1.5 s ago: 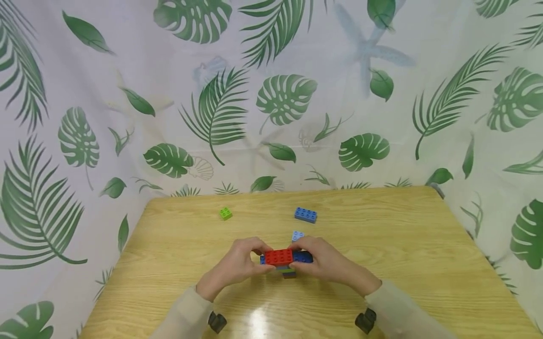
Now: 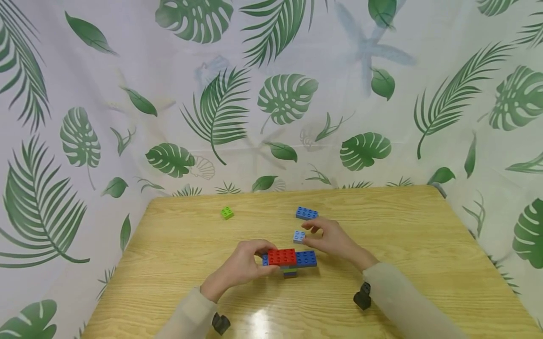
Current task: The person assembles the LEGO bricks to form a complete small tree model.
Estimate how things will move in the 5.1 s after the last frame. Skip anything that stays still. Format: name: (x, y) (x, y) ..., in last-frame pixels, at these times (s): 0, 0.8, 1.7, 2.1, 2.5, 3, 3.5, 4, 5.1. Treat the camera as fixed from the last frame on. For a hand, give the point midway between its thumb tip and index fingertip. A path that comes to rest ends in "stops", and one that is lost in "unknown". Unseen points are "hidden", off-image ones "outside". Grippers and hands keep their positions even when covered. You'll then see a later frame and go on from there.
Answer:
small pale blue LEGO brick: (300, 236) (299, 236) (304, 235) (303, 245) (303, 253) stops
right hand: (308, 230) (306, 231) (312, 231) (310, 240) (310, 248) (309, 249) (308, 250) stops

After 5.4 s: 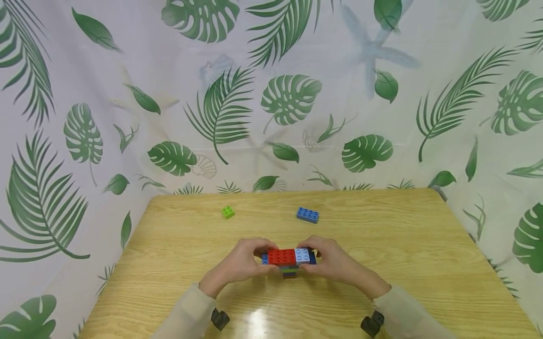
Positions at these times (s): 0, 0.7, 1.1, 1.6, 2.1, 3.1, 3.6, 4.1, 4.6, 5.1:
long blue LEGO brick: (308, 215) (308, 215) (308, 215) (308, 214) (307, 215) (296, 241) (291, 250) stops
right hand: (305, 250) (315, 212) (314, 208) (316, 209) (316, 212) (307, 236) (302, 245) stops

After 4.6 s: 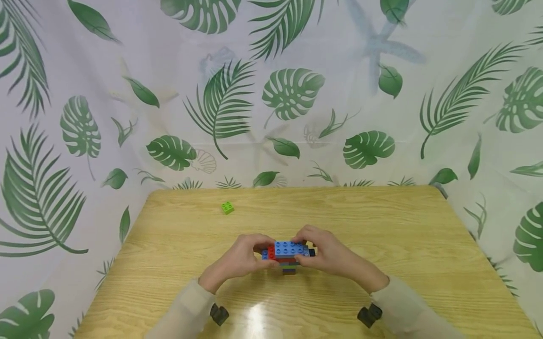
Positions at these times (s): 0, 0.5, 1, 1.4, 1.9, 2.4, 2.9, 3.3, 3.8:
left hand: (287, 249) (287, 249) (289, 245) (289, 246) (288, 245) (289, 245) (286, 237) (261, 212) (237, 202)

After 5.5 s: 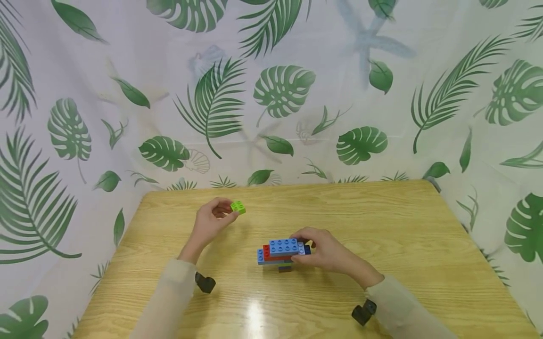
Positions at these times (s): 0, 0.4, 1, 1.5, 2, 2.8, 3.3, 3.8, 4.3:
partly built LEGO tree: (284, 262) (284, 262) (285, 262) (284, 261) (284, 262) (285, 263) (285, 262) (283, 256) (281, 236)
red LEGO brick: (268, 254) (269, 255) (269, 255) (278, 258) (267, 248) (267, 247) (266, 248) (278, 249) (278, 225)
small pale blue LEGO brick: (301, 249) (301, 249) (302, 248) (301, 248) (301, 249) (301, 248) (301, 248) (298, 242) (293, 225)
long blue LEGO brick: (283, 247) (284, 247) (284, 247) (289, 246) (293, 246) (294, 246) (294, 246) (283, 241) (281, 217)
small lime green LEGO brick: (238, 207) (254, 216) (273, 232) (281, 241) (284, 242) (284, 242) (283, 243) (280, 232) (279, 210)
left hand: (248, 205) (261, 213) (279, 228) (286, 236) (289, 236) (290, 239) (290, 237) (283, 232) (281, 212)
right hand: (298, 243) (298, 243) (297, 243) (297, 243) (298, 243) (297, 243) (298, 243) (295, 232) (297, 219)

